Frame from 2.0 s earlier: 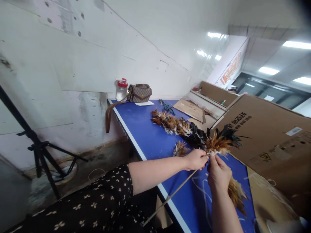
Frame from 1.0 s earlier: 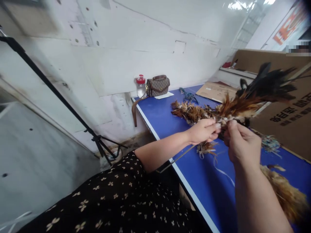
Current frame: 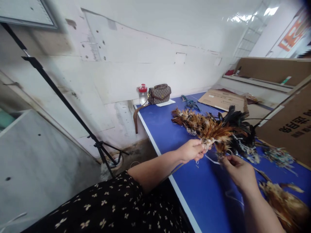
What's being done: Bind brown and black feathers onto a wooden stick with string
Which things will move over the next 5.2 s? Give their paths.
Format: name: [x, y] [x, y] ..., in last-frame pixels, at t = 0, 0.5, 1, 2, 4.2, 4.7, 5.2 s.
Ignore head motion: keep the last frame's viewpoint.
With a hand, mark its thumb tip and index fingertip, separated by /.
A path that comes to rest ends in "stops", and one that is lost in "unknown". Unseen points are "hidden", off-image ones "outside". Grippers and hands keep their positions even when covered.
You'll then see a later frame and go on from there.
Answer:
wooden stick with brown and black feathers: [213, 137] [218, 142] [219, 141] [218, 130] [228, 149] [226, 152] [224, 150]
white string: [214, 162] [213, 160] [214, 160] [210, 167] [230, 189] [234, 195] [230, 189]
left hand: [211, 146]/[208, 149] [218, 148]/[210, 153] [218, 151]/[210, 154] [217, 138]/[211, 143] [229, 165]/[214, 164] [221, 168]/[213, 166] [226, 162]/[216, 167]
right hand: [219, 157]/[222, 162] [218, 150]/[218, 153] [217, 150]/[216, 154] [217, 149]/[216, 145] [219, 158]/[220, 161] [220, 161]/[219, 165] [218, 156]/[218, 159]

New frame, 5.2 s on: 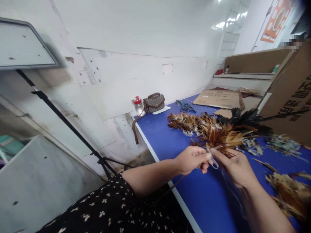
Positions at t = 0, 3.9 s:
wooden stick with brown and black feathers: [214, 144] [221, 152]
white string: [226, 183] [221, 179]
left hand: [215, 155]/[211, 163] [208, 160]/[206, 162]
right hand: [208, 151]/[212, 154] [227, 167]/[229, 164]

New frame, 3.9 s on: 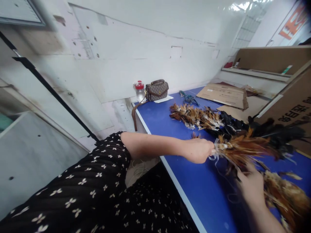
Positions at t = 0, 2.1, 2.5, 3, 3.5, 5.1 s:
wooden stick with brown and black feathers: [225, 150] [232, 157] [257, 160] [247, 160] [238, 153] [239, 150]
white string: [221, 173] [221, 167] [243, 198] [242, 204] [242, 192] [230, 197]
left hand: [211, 155]/[208, 157] [224, 161]/[218, 165] [246, 165]/[237, 169] [243, 168]/[231, 170] [232, 156]/[226, 160] [235, 153]/[227, 156]
right hand: [227, 163]/[228, 160] [224, 157]/[226, 169] [246, 158]/[251, 175] [252, 160]/[247, 167] [255, 164]/[258, 163] [235, 161]/[234, 165]

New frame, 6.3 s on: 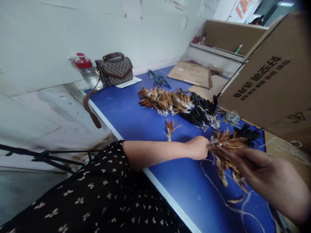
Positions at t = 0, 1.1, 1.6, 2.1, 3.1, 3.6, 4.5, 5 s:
wooden stick with brown and black feathers: [218, 146] [218, 182] [213, 207] [209, 173] [205, 127] [177, 97] [223, 124] [219, 133]
white string: [216, 188] hidden [208, 188] [210, 163] [205, 156] [207, 151] [211, 142] [213, 149]
left hand: [210, 150]/[207, 155] [214, 192]/[198, 183] [204, 202]/[194, 201] unknown

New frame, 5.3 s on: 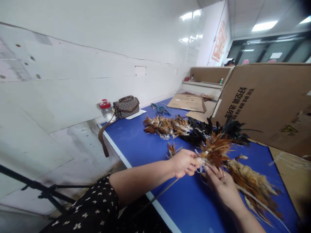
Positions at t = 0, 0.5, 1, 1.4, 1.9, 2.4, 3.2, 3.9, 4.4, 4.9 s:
wooden stick with brown and black feathers: [207, 157] [204, 154] [208, 154] [207, 157] [207, 157] [207, 158] [207, 165] [207, 160] [204, 156] [205, 158]
white string: [214, 170] [206, 169] [238, 188] stops
left hand: [207, 163]/[198, 161] [209, 158]/[197, 160] [210, 159]/[200, 163] [206, 166]/[197, 167] [212, 168]/[200, 160] [210, 167]/[202, 161] [201, 173]/[198, 171] [205, 163]/[194, 167] [202, 160]/[192, 162] [201, 170]/[198, 168]
right hand: [205, 166]/[204, 174] [198, 169]/[195, 169] [204, 162]/[208, 170] [203, 165]/[211, 178] [198, 164]/[205, 174] [200, 164]/[203, 176] unknown

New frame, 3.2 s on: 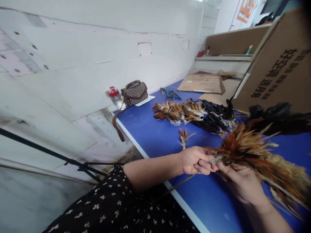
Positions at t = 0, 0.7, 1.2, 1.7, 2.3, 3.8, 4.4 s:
wooden stick with brown and black feathers: [227, 154] [227, 149] [224, 144] [225, 147] [232, 143] [228, 142] [234, 147]
left hand: [219, 163]/[215, 160] [226, 153]/[210, 156] [222, 149]/[208, 151] [219, 160]/[216, 157] [231, 148]/[214, 146] [225, 148]/[218, 147] [236, 154]/[218, 153]

